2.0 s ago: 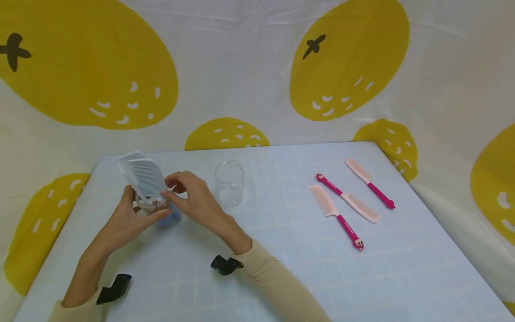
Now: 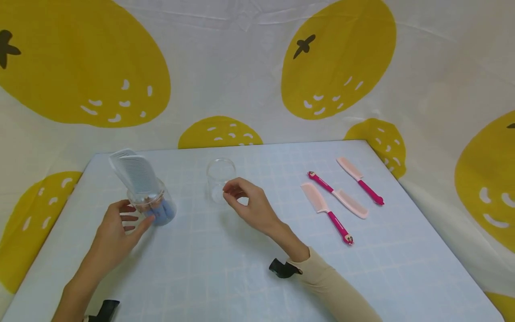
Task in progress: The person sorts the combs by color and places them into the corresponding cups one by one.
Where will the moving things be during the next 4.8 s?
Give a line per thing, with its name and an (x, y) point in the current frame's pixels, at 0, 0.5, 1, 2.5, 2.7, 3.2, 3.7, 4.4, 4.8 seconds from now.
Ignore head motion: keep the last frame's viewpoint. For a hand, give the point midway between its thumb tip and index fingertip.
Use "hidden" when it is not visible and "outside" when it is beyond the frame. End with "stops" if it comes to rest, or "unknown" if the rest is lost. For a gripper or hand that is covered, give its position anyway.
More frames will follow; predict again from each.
pink comb with magenta handle: (327, 210) (327, 210) (327, 210) (327, 210) (324, 208) (322, 208) (318, 203) (301, 185) (287, 176)
left hand: (137, 211) (165, 223) (190, 213) (217, 177) stops
right hand: (222, 195) (243, 198) (262, 202) (316, 195) (316, 198) (316, 198) (311, 191) (296, 172) (284, 161)

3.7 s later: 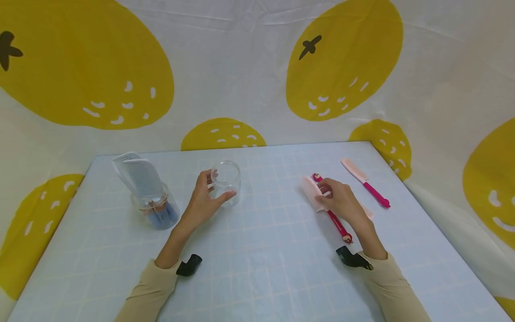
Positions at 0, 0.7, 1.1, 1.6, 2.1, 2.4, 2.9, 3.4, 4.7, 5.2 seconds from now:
pink comb with magenta handle: (324, 207) (308, 188) (294, 179) (281, 168) (269, 152) (267, 141) (255, 143) (235, 157) (218, 173) (218, 173)
right hand: (317, 193) (301, 174) (289, 163) (281, 150) (275, 136) (273, 130) (263, 133) (241, 146) (234, 160) (251, 161)

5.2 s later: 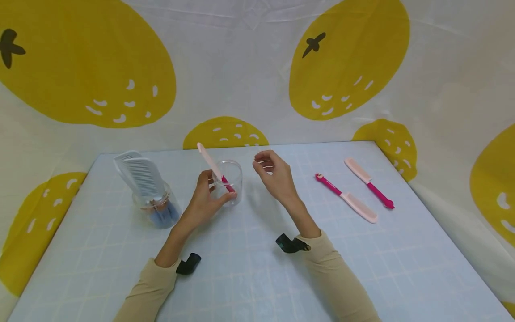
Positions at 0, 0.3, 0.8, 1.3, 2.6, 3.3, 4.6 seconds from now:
pink comb with magenta handle: (345, 197) (345, 197) (345, 197) (345, 197) (344, 195) (345, 193) (330, 195)
right hand: (253, 161) (264, 162) (280, 167) (304, 173) (335, 190) (342, 195) (330, 194)

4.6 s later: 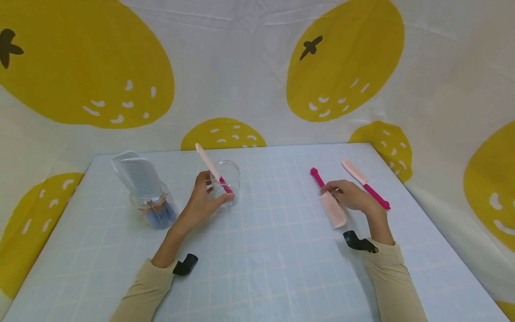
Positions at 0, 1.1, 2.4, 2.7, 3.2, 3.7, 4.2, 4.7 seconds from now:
pink comb with magenta handle: (327, 196) (306, 192) (296, 176) (286, 163) (278, 145) (266, 134) (246, 143) (232, 154)
right hand: (327, 195) (308, 195) (294, 175) (285, 163) (277, 143) (262, 133) (243, 142) (232, 149)

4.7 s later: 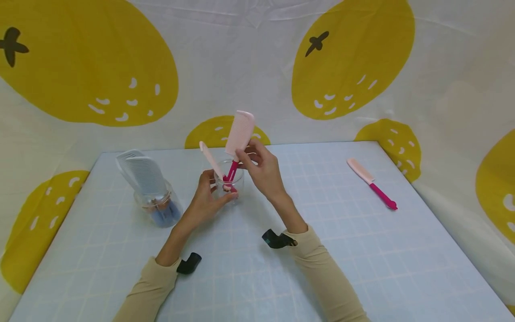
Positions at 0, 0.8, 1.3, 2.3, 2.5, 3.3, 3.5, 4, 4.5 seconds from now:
pink comb with magenta handle: (237, 153) (226, 164) stops
right hand: (236, 148) (228, 158) (230, 159) (270, 161) (281, 161) (324, 160) (332, 159) (350, 160) (362, 166)

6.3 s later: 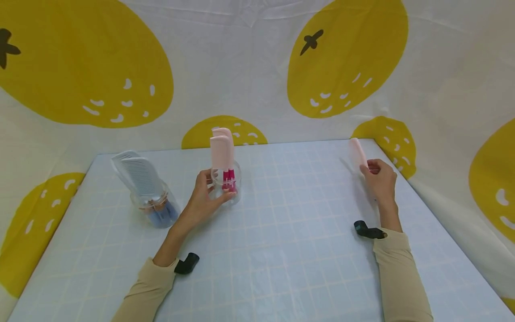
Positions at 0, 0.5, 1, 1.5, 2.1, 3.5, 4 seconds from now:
pink comb with magenta handle: (365, 168) (357, 160) (345, 158) (332, 158) (316, 159) (271, 140) (250, 150)
right hand: (366, 163) (361, 154) (348, 151) (335, 151) (318, 152) (275, 135) (251, 144)

